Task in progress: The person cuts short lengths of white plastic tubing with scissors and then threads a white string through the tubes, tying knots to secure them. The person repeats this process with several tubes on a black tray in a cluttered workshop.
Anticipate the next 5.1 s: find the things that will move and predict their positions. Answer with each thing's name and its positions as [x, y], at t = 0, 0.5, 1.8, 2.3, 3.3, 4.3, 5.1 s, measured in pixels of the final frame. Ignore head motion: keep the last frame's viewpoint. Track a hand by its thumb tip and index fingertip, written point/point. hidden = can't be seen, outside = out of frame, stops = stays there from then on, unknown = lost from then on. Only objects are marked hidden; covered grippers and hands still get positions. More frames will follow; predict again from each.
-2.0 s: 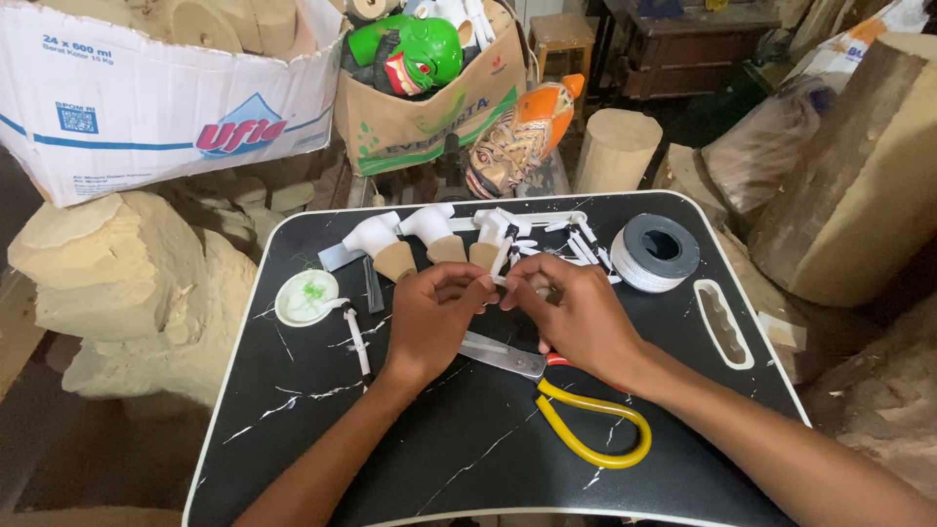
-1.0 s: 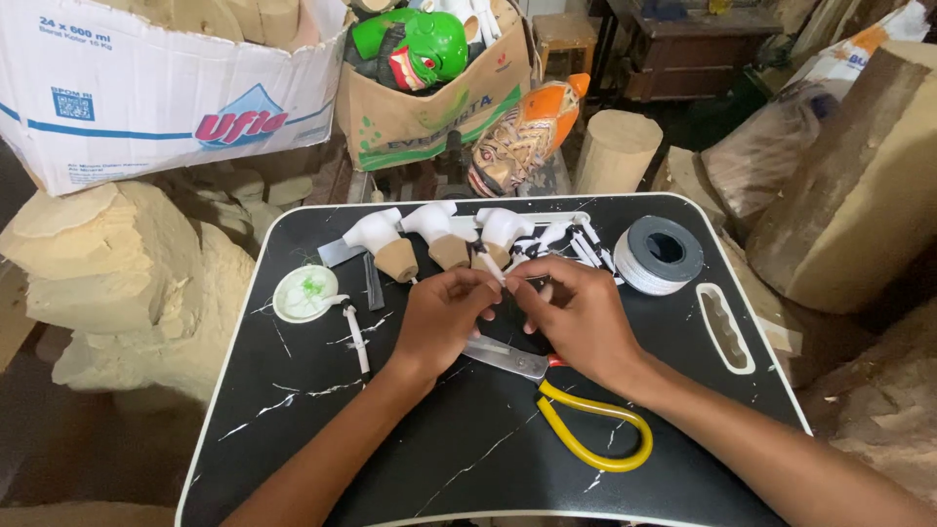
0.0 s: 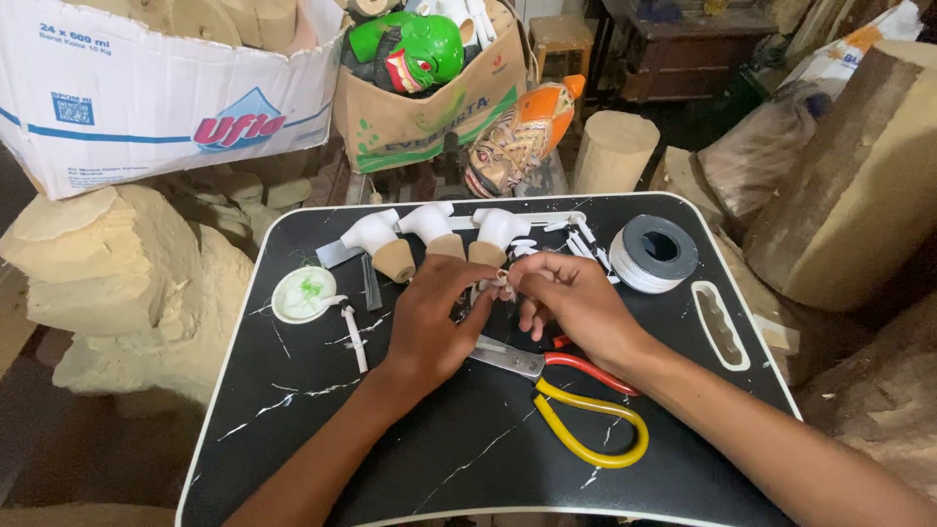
white tube pieces joined with string: [498, 280] [493, 284] [497, 275] [492, 266] [483, 257] [476, 252] [487, 272]
left hand: [491, 288]/[498, 273] [479, 287]/[495, 280] [483, 277]/[495, 263] [487, 278]/[491, 266] [474, 271]/[461, 250] [480, 273]/[468, 254] [483, 287]/[490, 271]
right hand: [520, 285]/[503, 281] [525, 279]/[511, 275] [507, 306]/[495, 304] [501, 312]/[492, 305] [499, 303]/[483, 296] [501, 305]/[490, 300] [501, 295]/[499, 292]

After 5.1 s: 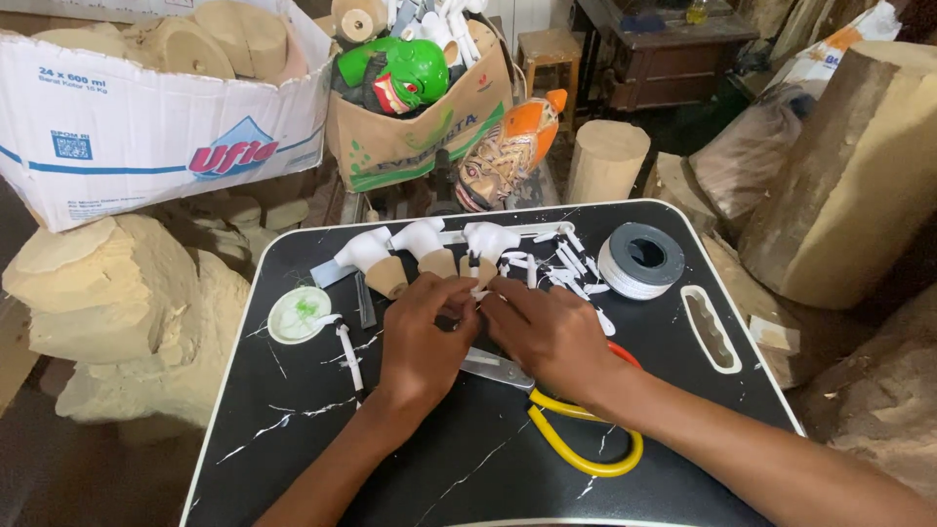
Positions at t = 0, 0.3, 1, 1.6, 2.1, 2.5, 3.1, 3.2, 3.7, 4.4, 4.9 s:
white tube pieces joined with string: [474, 285] [486, 305] [489, 315] [491, 323] [492, 323] [491, 323] [493, 326] [493, 324] stops
left hand: [472, 300]/[478, 283] [480, 307]/[490, 290] [480, 319]/[494, 290] stops
right hand: [487, 307]/[486, 304] [492, 311]/[499, 310] [493, 313]/[504, 323] [496, 316]/[507, 319] [500, 317]/[503, 317] [499, 317]/[503, 319] [500, 319]/[500, 317] [500, 321]/[501, 319] [495, 322]/[505, 322] [499, 316]/[497, 308] [499, 313]/[500, 305]

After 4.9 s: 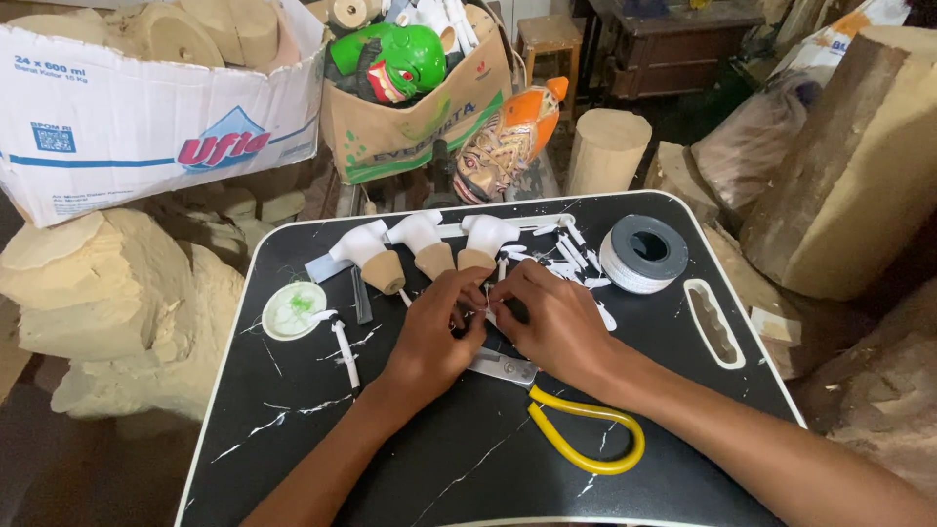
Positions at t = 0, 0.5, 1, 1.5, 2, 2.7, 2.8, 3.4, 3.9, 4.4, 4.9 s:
left hand: [482, 313]/[489, 271] [477, 314]/[486, 271] [478, 315]/[486, 273] [481, 311]/[491, 271] [476, 312]/[483, 266] [474, 307]/[473, 272] [474, 307]/[474, 274] [474, 303]/[474, 278] [478, 303]/[479, 287] [481, 307]/[482, 303] [482, 301]/[480, 300]

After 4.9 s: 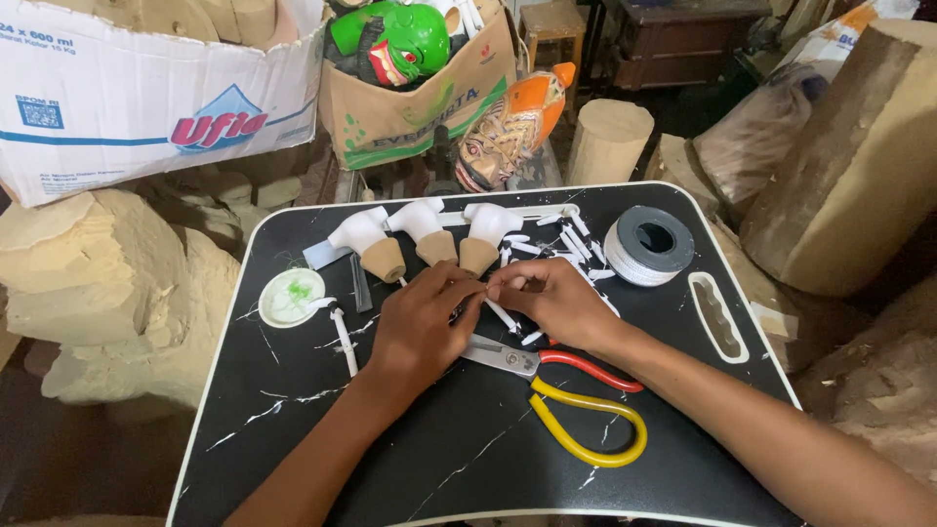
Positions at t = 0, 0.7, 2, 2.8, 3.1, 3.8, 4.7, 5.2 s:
white tube pieces joined with string: [496, 310] [497, 315] [501, 313] [493, 309] [491, 302] [496, 315] [479, 297] [464, 305]
left hand: [485, 292]/[483, 291] [484, 293]/[474, 295] [482, 292]/[483, 284] [481, 288]/[476, 288] [479, 288]/[475, 286] [480, 299]/[482, 266] [464, 280]/[470, 271] [457, 275]/[474, 274]
right hand: [498, 295]/[487, 290] [495, 301]/[486, 293] [497, 302]/[493, 295] [501, 292]/[493, 284] [492, 301]/[486, 288] [492, 293]/[489, 290] [493, 283]/[488, 271] [553, 414]/[564, 359]

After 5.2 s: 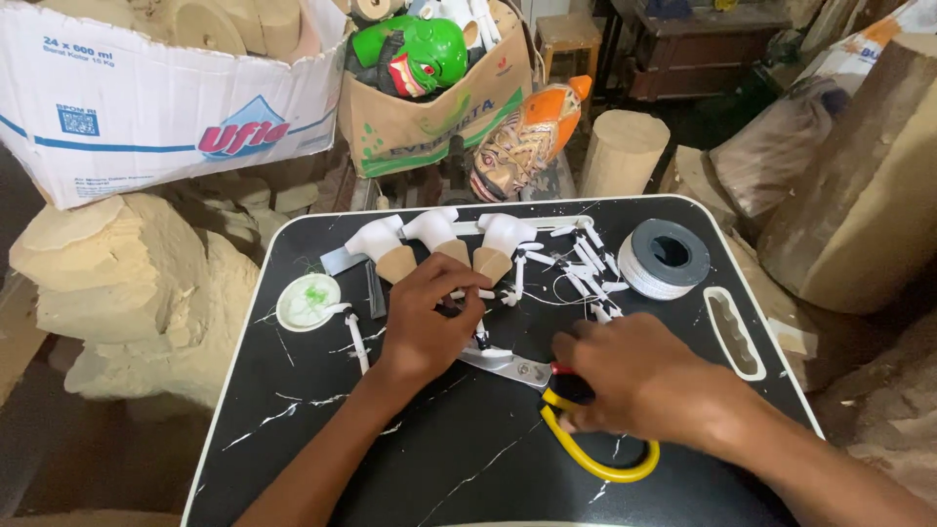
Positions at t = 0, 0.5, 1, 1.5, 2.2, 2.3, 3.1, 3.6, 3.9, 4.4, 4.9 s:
scissors with yellow and red handles: [549, 385] [550, 387] [553, 395] [550, 402] [551, 401] [555, 398] [551, 294] [545, 297] [541, 302] [536, 309] [531, 309]
white tube pieces joined with string: [480, 313] [477, 312] [470, 308] [464, 306] [450, 283] [440, 274] [423, 282] [440, 289] [447, 292] [454, 293] [454, 296]
left hand: [474, 284]/[491, 283] [472, 283]/[493, 280] [464, 283]/[469, 286] [470, 285]/[488, 277] [447, 260]/[462, 245] [431, 252]/[448, 234] [419, 248]/[427, 213] [434, 260]/[445, 225] [441, 262]/[456, 229] [446, 265]/[462, 235] [447, 268]/[462, 232]
right hand: [567, 426]/[578, 370] [595, 445]/[560, 365] [588, 420]/[574, 387] [601, 428]/[548, 369] [583, 458]/[539, 373] [577, 473]/[547, 370] [562, 327]/[546, 287] [560, 332]/[539, 294] [559, 332]/[540, 296] [554, 337]/[538, 309] [538, 339]/[533, 308]

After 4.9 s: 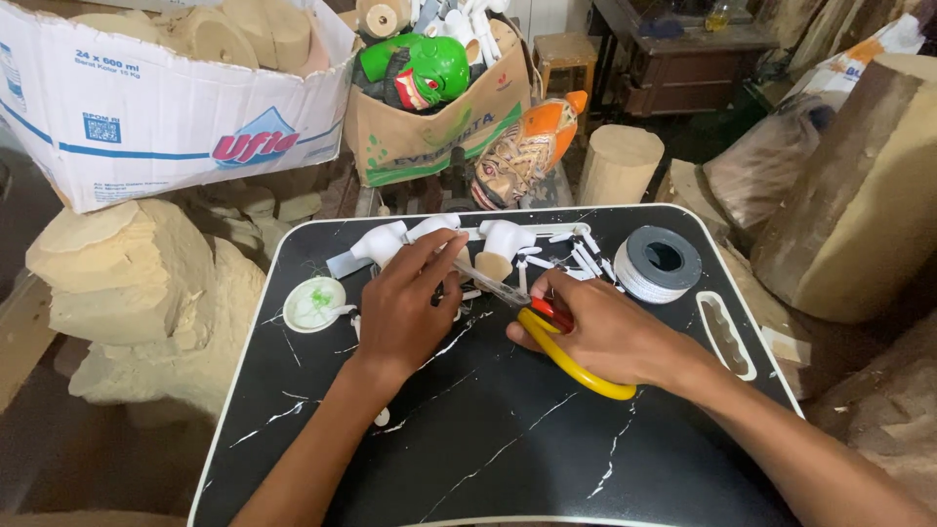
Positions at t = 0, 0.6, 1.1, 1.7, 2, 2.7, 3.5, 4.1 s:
scissors with yellow and red handles: [529, 307] [527, 308] [540, 299] [567, 347] [554, 369] stops
white tube pieces joined with string: [455, 296] [457, 295] [454, 294] [425, 267] [442, 286] [468, 320] [406, 311] hidden
left hand: [449, 269]/[464, 235] [454, 272]/[470, 236] [446, 269]/[461, 230] [421, 251]/[428, 210] [433, 260]/[437, 212] [484, 294]/[489, 277] [407, 317]/[399, 313] [445, 305]/[444, 299]
right hand: [535, 335]/[531, 307] [534, 336]/[528, 309] [552, 324]/[544, 298] [593, 368]/[575, 328] [570, 362]/[559, 342] [533, 320]/[521, 314] [530, 299]/[526, 285] [540, 287]/[535, 274]

